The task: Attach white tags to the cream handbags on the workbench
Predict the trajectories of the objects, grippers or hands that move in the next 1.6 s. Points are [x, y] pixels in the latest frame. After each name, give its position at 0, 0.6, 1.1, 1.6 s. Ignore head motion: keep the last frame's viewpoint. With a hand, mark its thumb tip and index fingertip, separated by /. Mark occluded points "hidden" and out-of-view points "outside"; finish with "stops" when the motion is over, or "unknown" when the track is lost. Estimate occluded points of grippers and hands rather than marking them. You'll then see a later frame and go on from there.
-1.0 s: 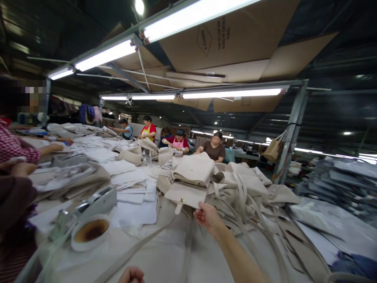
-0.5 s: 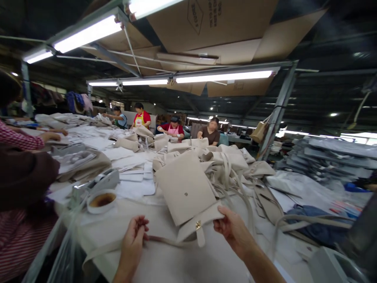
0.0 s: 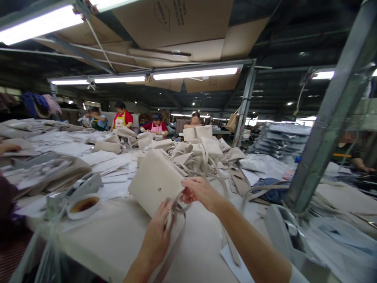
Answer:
cream handbag with gold zipper: [158, 186] [163, 180] [168, 190] [183, 180]
left hand: [179, 221]/[176, 205] [170, 177]/[175, 182] [165, 213]/[157, 231] [174, 201]/[181, 195]
right hand: [183, 180]/[183, 189] [185, 169]/[184, 171] [176, 156]/[182, 159] [179, 144]/[184, 144]

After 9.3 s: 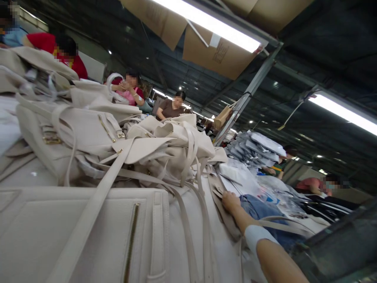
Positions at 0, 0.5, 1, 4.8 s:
cream handbag with gold zipper: [88, 236] [88, 236] [87, 276] outside
right hand: [220, 199]/[222, 196] [238, 188]/[238, 193] unknown

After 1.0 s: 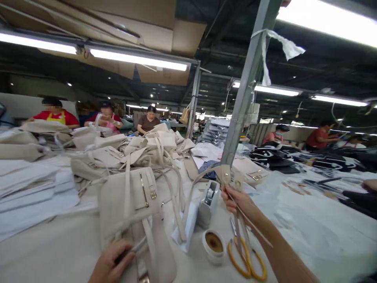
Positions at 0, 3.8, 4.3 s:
cream handbag with gold zipper: [134, 220] [127, 204] [134, 229]
left hand: [135, 252]/[134, 256] [149, 215]/[146, 223] [120, 245]/[126, 243]

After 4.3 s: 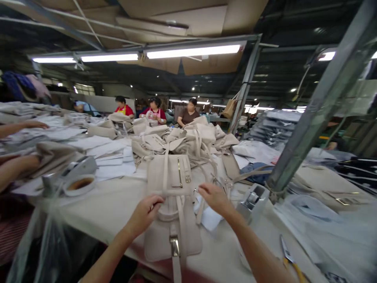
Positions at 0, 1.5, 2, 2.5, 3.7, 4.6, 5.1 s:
cream leather hang tag with gold emblem: hidden hidden [173, 232] [167, 259] [177, 232] stops
left hand: [161, 205]/[165, 206] [160, 217]/[164, 215] [173, 232]/[175, 238] [161, 229]/[167, 221] [175, 228]/[182, 228] [180, 242]/[180, 242] [182, 240]/[178, 242]
right hand: [202, 188]/[200, 189] [217, 174]/[214, 177] unknown

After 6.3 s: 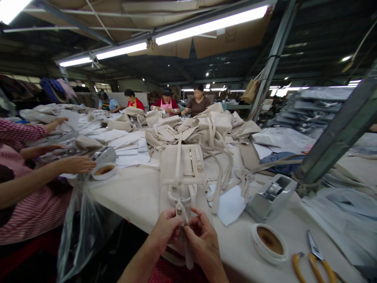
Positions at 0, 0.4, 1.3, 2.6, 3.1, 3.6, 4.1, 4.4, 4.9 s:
cream leather hang tag with gold emblem: [181, 213] [183, 213] [186, 216] [181, 230] [179, 234] [176, 237] [174, 245] [176, 244] [182, 241]
left hand: [183, 222]/[184, 221] [189, 221]/[189, 222] [178, 225]/[184, 230] [190, 215]/[185, 216] [186, 220]/[188, 223] [181, 222]/[183, 225] [182, 221]/[184, 224] [185, 220]/[185, 223] [190, 221]/[187, 222]
right hand: [184, 225]/[190, 209] [188, 221]/[192, 218] [188, 225]/[194, 219] unknown

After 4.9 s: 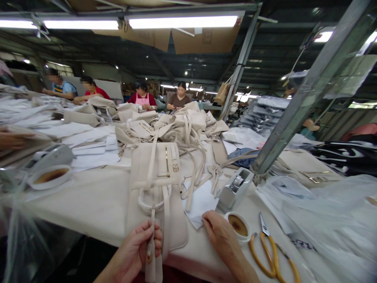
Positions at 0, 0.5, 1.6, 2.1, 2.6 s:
cream leather hang tag with gold emblem: [150, 253] [150, 256] [136, 260] [133, 256] [140, 263]
thin white tissue sheet: [201, 204] [201, 204] hidden hidden [155, 261]
left hand: [159, 229]/[157, 229] [158, 228]/[157, 229] [145, 229]/[150, 241] [140, 230]/[143, 239] [148, 237]/[147, 247]
right hand: [205, 218]/[204, 226] [202, 226]/[196, 224] unknown

